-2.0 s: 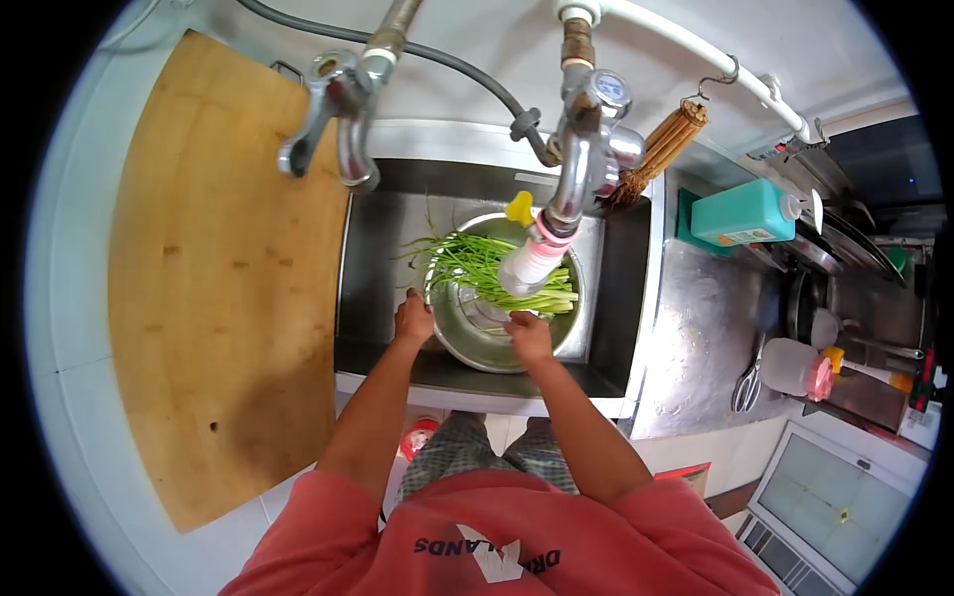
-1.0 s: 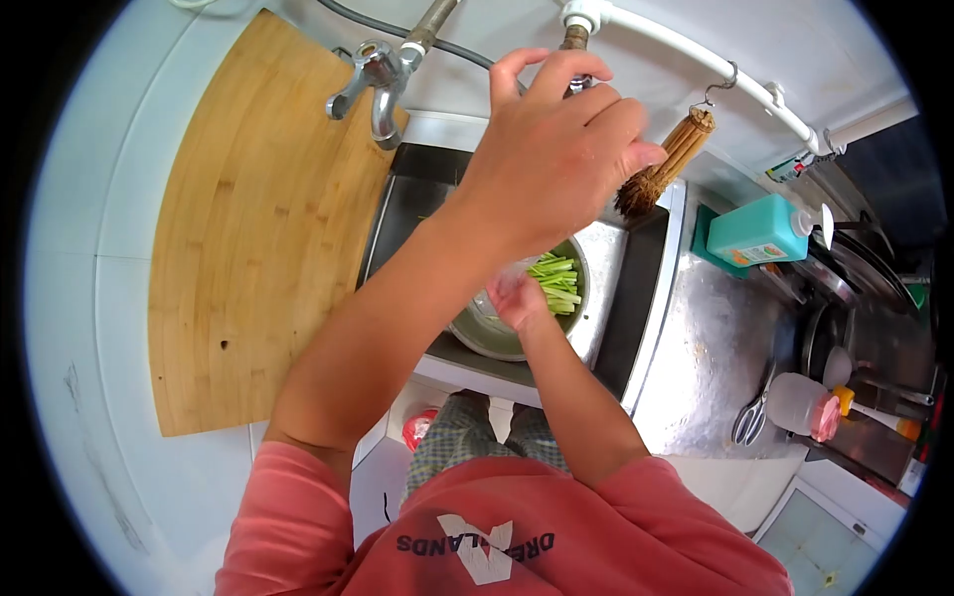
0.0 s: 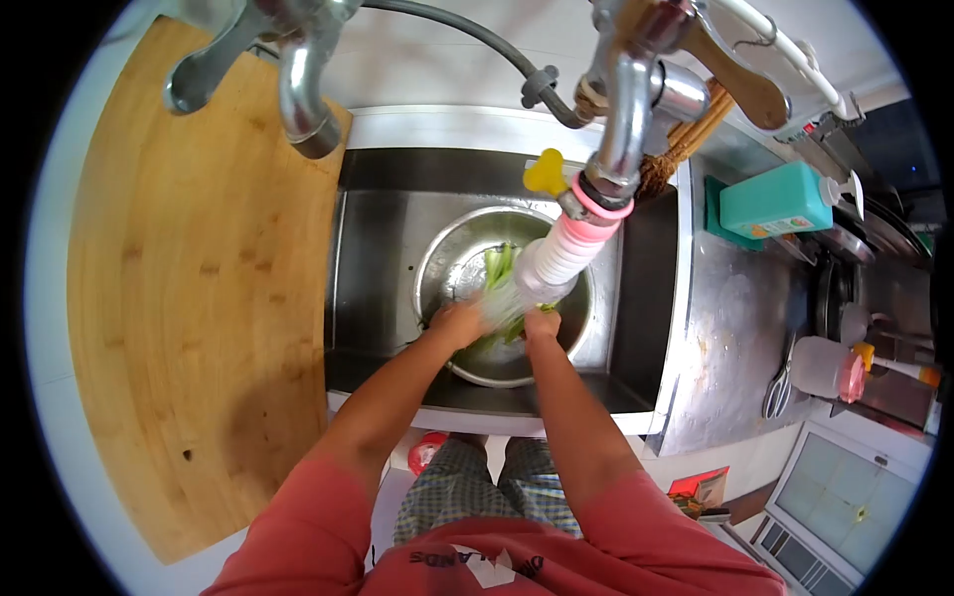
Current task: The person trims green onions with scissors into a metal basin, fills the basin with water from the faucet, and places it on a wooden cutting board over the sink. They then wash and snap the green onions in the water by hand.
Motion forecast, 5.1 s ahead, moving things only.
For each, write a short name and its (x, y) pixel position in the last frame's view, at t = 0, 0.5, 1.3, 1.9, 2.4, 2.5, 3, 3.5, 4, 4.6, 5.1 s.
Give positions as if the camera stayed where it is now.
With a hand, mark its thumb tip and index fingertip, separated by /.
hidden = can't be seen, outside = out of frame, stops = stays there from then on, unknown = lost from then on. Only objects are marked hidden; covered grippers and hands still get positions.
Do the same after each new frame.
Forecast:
bunch of green onions: (501, 295) (480, 299) (476, 275) (462, 288) (466, 286) (468, 282) (470, 290) (471, 286) (527, 384) stops
chrome faucet lever handle: (733, 74) (733, 74) (733, 74) (733, 74) (733, 74) (733, 74) (733, 74) (733, 74) (733, 74) (733, 74) (655, 45)
left hand: (486, 321)/(477, 293) (485, 289)/(465, 287) (481, 331)/(487, 279) (480, 313)/(488, 305) (486, 307)/(488, 296) (490, 300)/(489, 290) (500, 306)/(495, 307) (482, 317)/(481, 313) (408, 298)/(382, 270) (433, 313)/(425, 281) (782, 117)/(811, 75)
right hand: (528, 297)/(537, 305) (509, 290)/(532, 285) (523, 284)/(532, 273) (527, 288)/(536, 275) (529, 293)/(540, 279) (518, 291)/(524, 281) (505, 291)/(503, 299) (513, 288)/(506, 299) (503, 314)/(502, 305) (514, 330)/(526, 309) (525, 308)/(525, 293)

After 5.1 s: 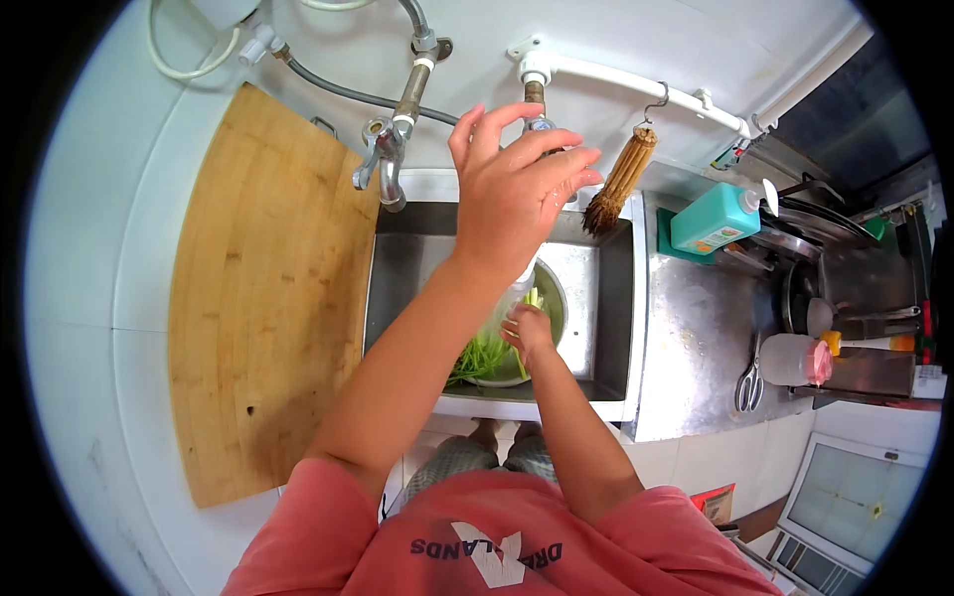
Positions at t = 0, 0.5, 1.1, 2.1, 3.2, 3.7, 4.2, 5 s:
round metal basin: (510, 322) (510, 322) (508, 327) (534, 310) (681, 359) stops
wooden cutting board: (271, 289) (271, 289) (271, 289) (271, 289) (271, 289) (266, 315) (322, 321) (414, 336)
chrome faucet lever handle: (555, 143) (568, 155) (536, 164) stops
left hand: (583, 177)/(587, 156) (594, 173)/(585, 149) (576, 207)/(602, 180) (443, 328)/(429, 313) (617, 371)/(607, 357) (323, 465)/(304, 461) (348, 484)/(332, 458) (430, 477)/(434, 468)
right hand: (512, 314)/(513, 305) (525, 335)/(524, 330) (545, 353)/(557, 353) (573, 367)/(579, 359) (734, 408)/(742, 398) (377, 358)/(384, 362) (415, 328)/(401, 335) (515, 392)/(524, 377)

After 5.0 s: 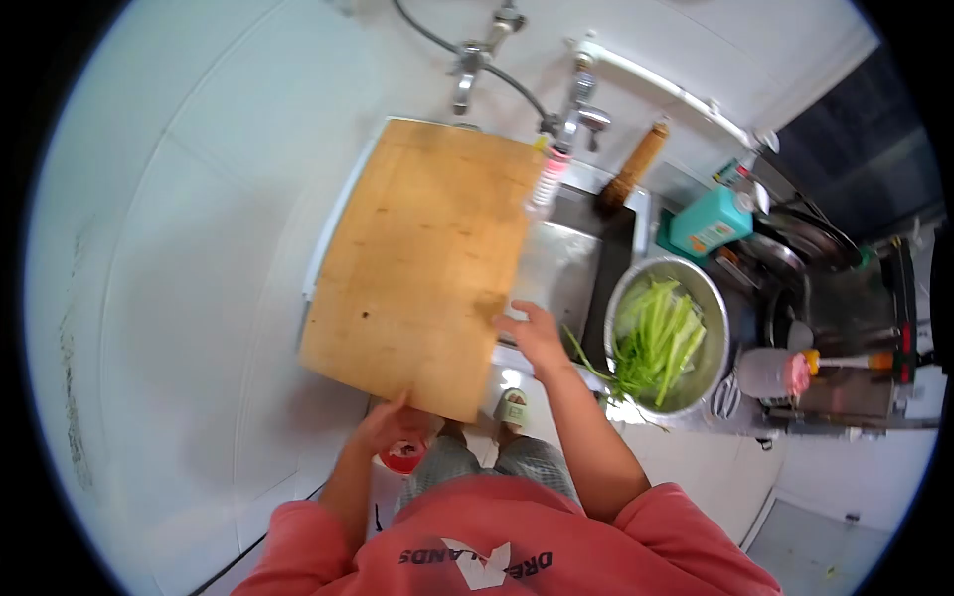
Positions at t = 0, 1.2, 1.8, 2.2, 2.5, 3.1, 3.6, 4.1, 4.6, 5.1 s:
round metal basin: (666, 337) (538, 325) (421, 241) stops
left hand: (405, 401)/(411, 394) (454, 341)/(456, 334) (344, 265)/(351, 255) (349, 240)/(352, 230) (340, 201)/(345, 203) (345, 189)/(350, 183) (314, 201)/(322, 177) (313, 199)/(321, 173) (346, 137)/(359, 137) (496, 187)/(510, 195)
right hand: (515, 313)/(524, 307) (587, 391)/(590, 381) (472, 297)/(476, 287) (515, 269)/(504, 274) (525, 274)/(506, 281) (515, 277)/(516, 277) (386, 104)/(406, 107) (372, 89)/(375, 104) (402, 170)/(396, 157) (537, 283)/(532, 266)

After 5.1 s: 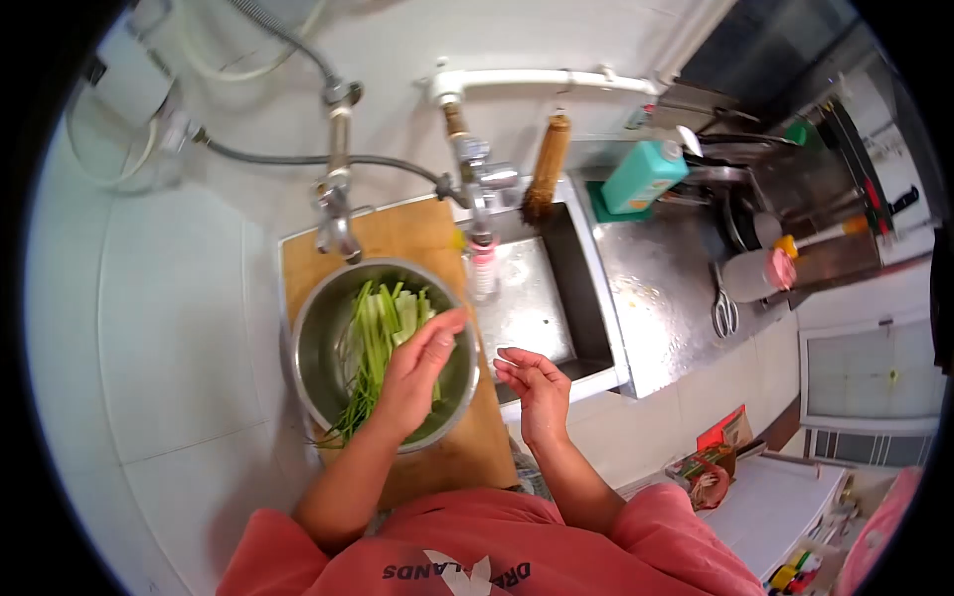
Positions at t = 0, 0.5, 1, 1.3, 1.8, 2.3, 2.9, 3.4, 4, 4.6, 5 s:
bunch of green onions: (380, 343) (380, 343) (389, 358) (383, 368) (392, 378) (396, 382) stops
left hand: (441, 331)/(455, 315) (512, 351)/(518, 334) (358, 367)/(346, 342) (356, 355)/(343, 337) (356, 351)/(348, 345) (347, 343)/(350, 345) (359, 345)/(359, 342) (350, 353)/(345, 347) (350, 345)/(348, 340) (347, 335)/(350, 347) (345, 340)/(351, 354)
right hand: (523, 368)/(509, 354) (548, 371)/(534, 346) (413, 354)/(417, 322) (387, 347)/(387, 319) (373, 327)/(383, 313) (378, 337)/(376, 318) (358, 319)/(369, 314) (358, 328)/(363, 333) (353, 323)/(359, 334) (358, 315)/(353, 319) (354, 321)/(357, 324)

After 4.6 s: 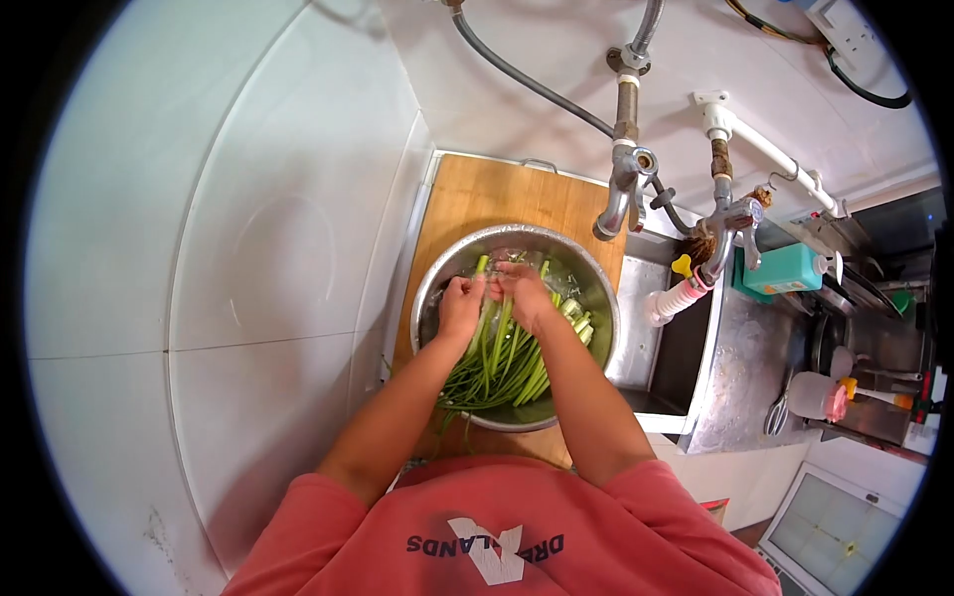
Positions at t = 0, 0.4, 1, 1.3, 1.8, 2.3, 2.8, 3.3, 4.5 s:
left hand: (486, 282)/(480, 293) (485, 286)/(482, 302) (484, 288)/(475, 299) (484, 286)/(481, 301) (474, 307)/(474, 328) (477, 317)/(480, 325) (477, 325)/(490, 316) (477, 316)/(477, 316) (491, 321)/(480, 305)
right hand: (507, 267)/(497, 268) (502, 272)/(499, 274) (499, 271)/(502, 280) (497, 273)/(499, 285) (490, 272)/(493, 286) (483, 289)/(490, 287) (478, 311)/(492, 282) (489, 289)/(493, 285) (507, 280)/(507, 292)

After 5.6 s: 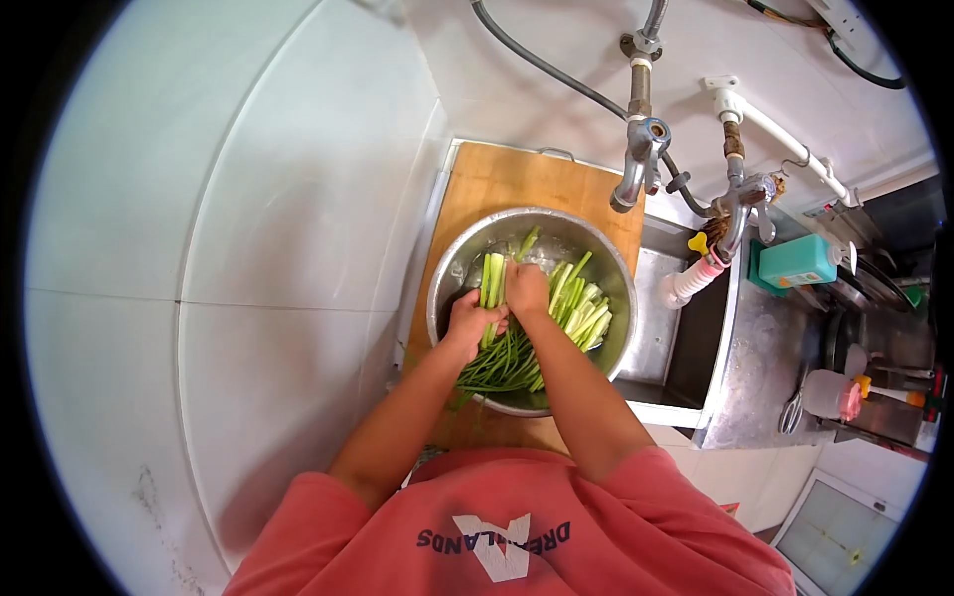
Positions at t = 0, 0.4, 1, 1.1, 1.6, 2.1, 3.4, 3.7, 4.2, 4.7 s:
left hand: (502, 307)/(500, 299) (499, 312)/(501, 297) (503, 306)/(511, 304) (498, 299)/(506, 297) (500, 296)/(502, 307) (503, 307)/(504, 313) (510, 272)/(507, 280) (518, 290)/(517, 291) (508, 298)/(512, 294) (507, 289)/(513, 282)
right hand: (510, 262)/(513, 283) (510, 267)/(515, 276) (513, 263)/(516, 275) (506, 271)/(509, 283) (511, 273)/(513, 283) (507, 282)/(515, 288) (528, 254)/(524, 268) (530, 256)/(522, 274) (524, 258)/(520, 266) (509, 273)/(512, 269)

